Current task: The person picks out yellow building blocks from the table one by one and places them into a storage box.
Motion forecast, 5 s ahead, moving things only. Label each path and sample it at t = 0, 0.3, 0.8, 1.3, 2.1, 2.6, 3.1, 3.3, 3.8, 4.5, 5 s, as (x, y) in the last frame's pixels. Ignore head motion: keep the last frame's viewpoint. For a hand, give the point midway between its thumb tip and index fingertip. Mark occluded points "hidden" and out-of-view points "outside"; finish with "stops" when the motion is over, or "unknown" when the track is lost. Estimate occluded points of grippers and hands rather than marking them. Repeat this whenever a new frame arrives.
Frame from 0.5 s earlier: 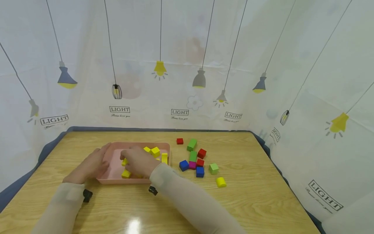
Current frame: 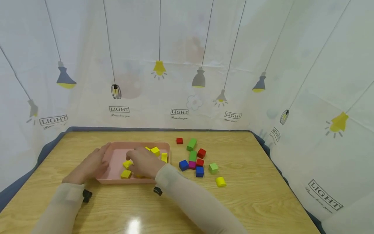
right hand: (131, 162) (135, 161) (150, 161) (165, 160) (194, 159) (206, 165) (215, 173) (217, 178) (215, 179) stops

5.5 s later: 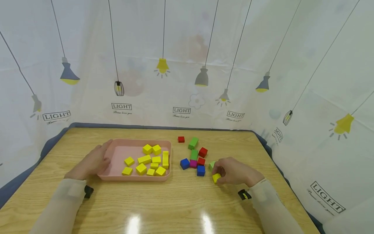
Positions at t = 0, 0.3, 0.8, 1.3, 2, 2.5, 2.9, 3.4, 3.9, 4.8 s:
yellow block: (217, 177) (216, 176) (211, 173) (200, 163) (172, 152) (151, 148) (137, 149) (135, 150) (139, 154) (139, 154)
right hand: (214, 176) (214, 174) (209, 171) (198, 161) (172, 150) (151, 147) (139, 149) (137, 148) (141, 147) (165, 144)

